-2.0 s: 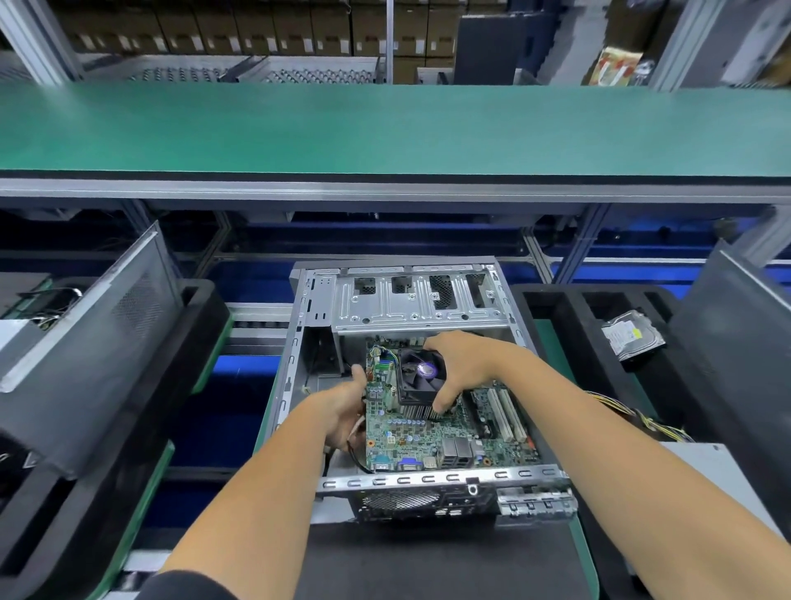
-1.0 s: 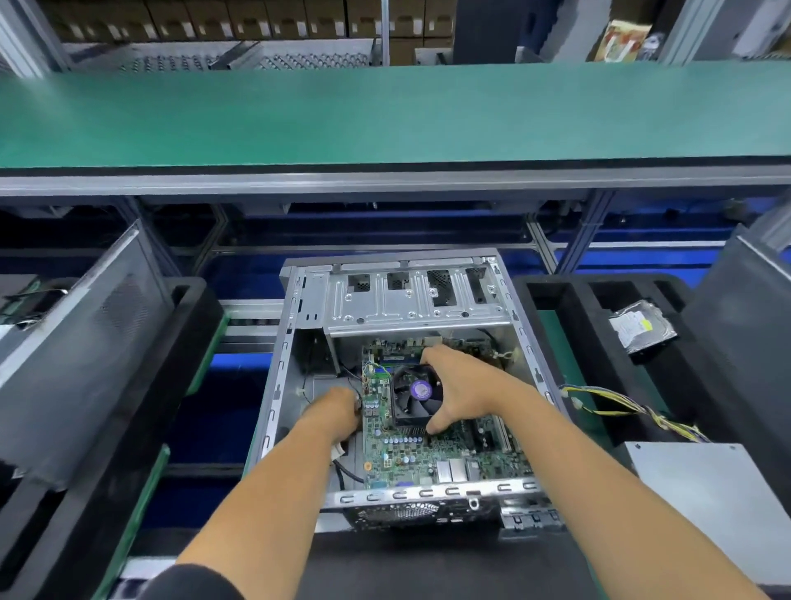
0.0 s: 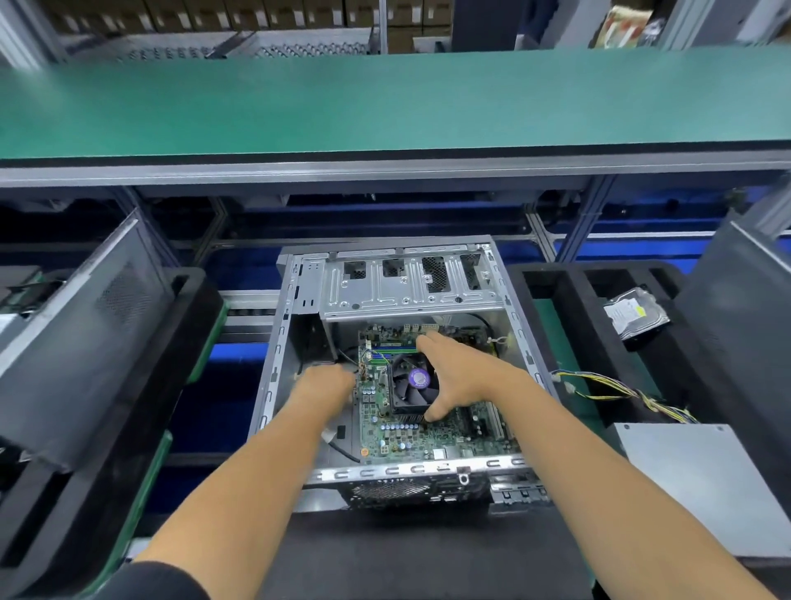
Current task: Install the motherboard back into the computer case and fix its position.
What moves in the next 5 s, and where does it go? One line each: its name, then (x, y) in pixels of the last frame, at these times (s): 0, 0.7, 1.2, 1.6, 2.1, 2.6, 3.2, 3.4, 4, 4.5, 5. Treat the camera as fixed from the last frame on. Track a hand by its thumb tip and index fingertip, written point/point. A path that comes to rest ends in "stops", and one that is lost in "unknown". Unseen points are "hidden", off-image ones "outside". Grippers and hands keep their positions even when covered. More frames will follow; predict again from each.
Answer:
black case cables: (345, 364) (347, 374) (347, 374) (347, 374) (342, 392) (350, 380) (349, 385) (345, 389) (349, 389) (349, 357) (352, 368)
left hand: (323, 392)/(335, 382) (331, 452)/(321, 451) (322, 462)/(327, 468) (330, 462)/(319, 452) (344, 377)/(343, 376) (357, 341)/(367, 351) (344, 350)/(344, 346) (343, 365)/(351, 366) (338, 369)/(340, 366) (335, 355)/(342, 344) (353, 341)/(352, 330)
right hand: (420, 416)/(413, 344) (417, 412)/(414, 344) (416, 410)/(409, 341) (418, 433)/(413, 375) (419, 434)/(409, 369) (422, 435)/(411, 369) (429, 432)/(412, 368) stops

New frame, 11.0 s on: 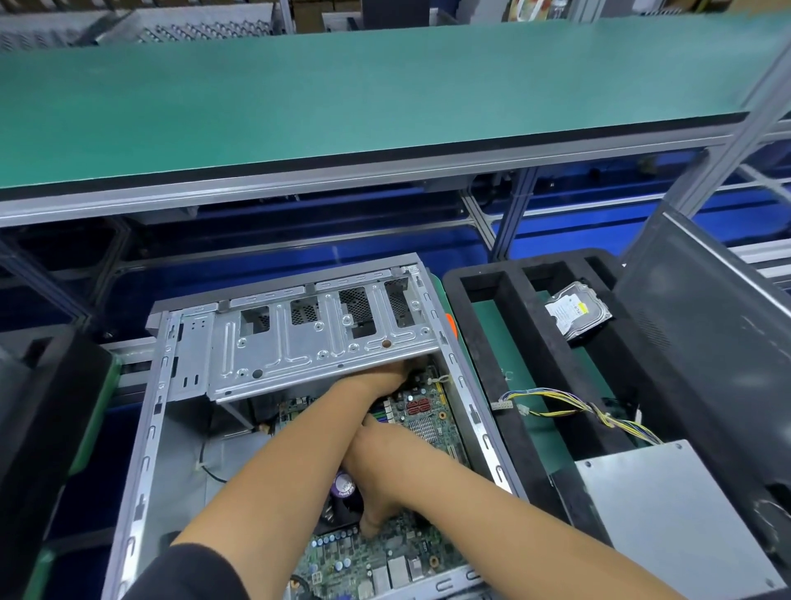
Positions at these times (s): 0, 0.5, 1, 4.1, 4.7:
right hand: (367, 526)/(343, 448) (365, 524)/(347, 459) (370, 528)/(349, 446) (370, 527)/(341, 435) (363, 531)/(334, 433)

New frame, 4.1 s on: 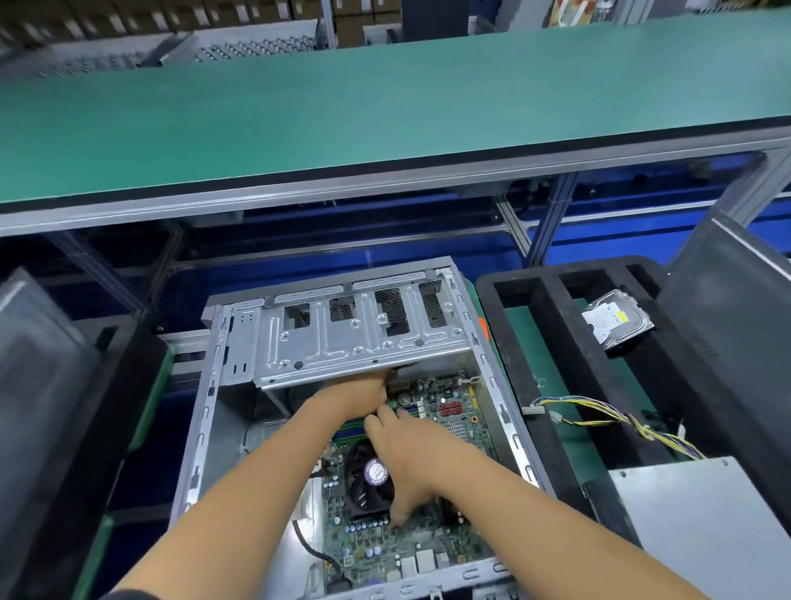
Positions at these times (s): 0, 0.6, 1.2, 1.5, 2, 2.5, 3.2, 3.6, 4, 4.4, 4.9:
left hand: (375, 379)/(378, 375) (297, 427)/(292, 427) (299, 454)/(296, 447) (293, 432)/(288, 424) (267, 446)/(256, 437) (295, 435)/(293, 425) (288, 420)/(284, 432) (292, 406)/(283, 421) (302, 430)/(300, 430) (303, 422)/(302, 404) (304, 415)/(309, 396)
right hand: (397, 517)/(372, 428) (390, 520)/(365, 425) (396, 519)/(366, 425) (399, 517)/(371, 435) (385, 529)/(365, 428) (330, 408)/(338, 403) (322, 414)/(315, 420) (307, 410)/(302, 405) (298, 387)/(308, 386) (328, 396)/(327, 399) (311, 386)/(315, 393)

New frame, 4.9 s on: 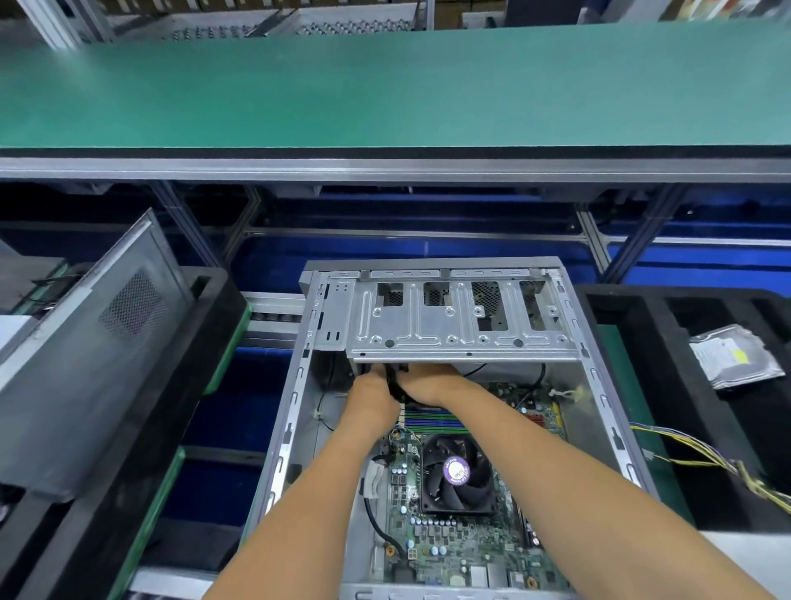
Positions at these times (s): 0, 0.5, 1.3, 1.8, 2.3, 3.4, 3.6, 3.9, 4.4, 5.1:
green motherboard with CPU fan: (473, 479) (473, 479) (473, 479) (473, 479) (482, 467) (481, 473) (482, 475) (483, 479) (481, 478) (488, 497)
black case cables: (395, 386) (400, 384) (433, 380) (414, 377) (390, 376) stops
left hand: (381, 394)/(387, 376) (388, 399)/(397, 369) (386, 402)/(385, 395) (399, 387)/(392, 392) (490, 474)/(470, 443) (462, 537)/(471, 456) (461, 537)/(468, 456) (460, 538)/(467, 454) (498, 531)/(492, 441) (533, 535)/(536, 542)
right hand: (392, 367)/(394, 375) (399, 376)/(397, 383) (469, 375)/(466, 376) (433, 385)/(441, 386) (475, 476)/(496, 471) (528, 547)/(531, 541) (517, 583)/(525, 574) outside/(537, 595) (515, 563)/(526, 574) (566, 588)/outside

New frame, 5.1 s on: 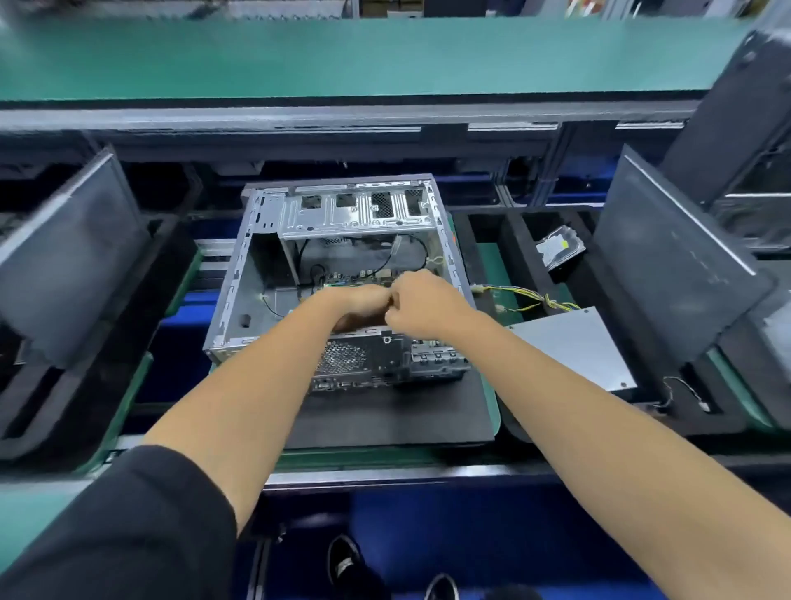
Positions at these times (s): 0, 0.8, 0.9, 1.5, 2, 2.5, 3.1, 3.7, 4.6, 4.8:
green motherboard with CPU fan: (376, 309) (379, 313) (380, 313) (381, 309) (378, 305) (374, 314) (374, 325) (377, 328) stops
left hand: (393, 306)/(399, 316) (405, 341)/(404, 355) (406, 343)/(403, 358) (401, 339)/(395, 351) (350, 271)/(352, 285) (305, 274)/(318, 272) (313, 278)/(322, 276) (344, 282)/(346, 280) (313, 262)/(311, 262) (317, 257)/(315, 264)
right hand: (401, 310)/(413, 308) (414, 388)/(419, 376) (413, 385)/(409, 377) (415, 385)/(387, 374) (322, 345)/(334, 359) (354, 329)/(358, 272) (362, 338)/(345, 290) (352, 340)/(340, 288) (397, 277)/(406, 266) (404, 281)/(406, 272)

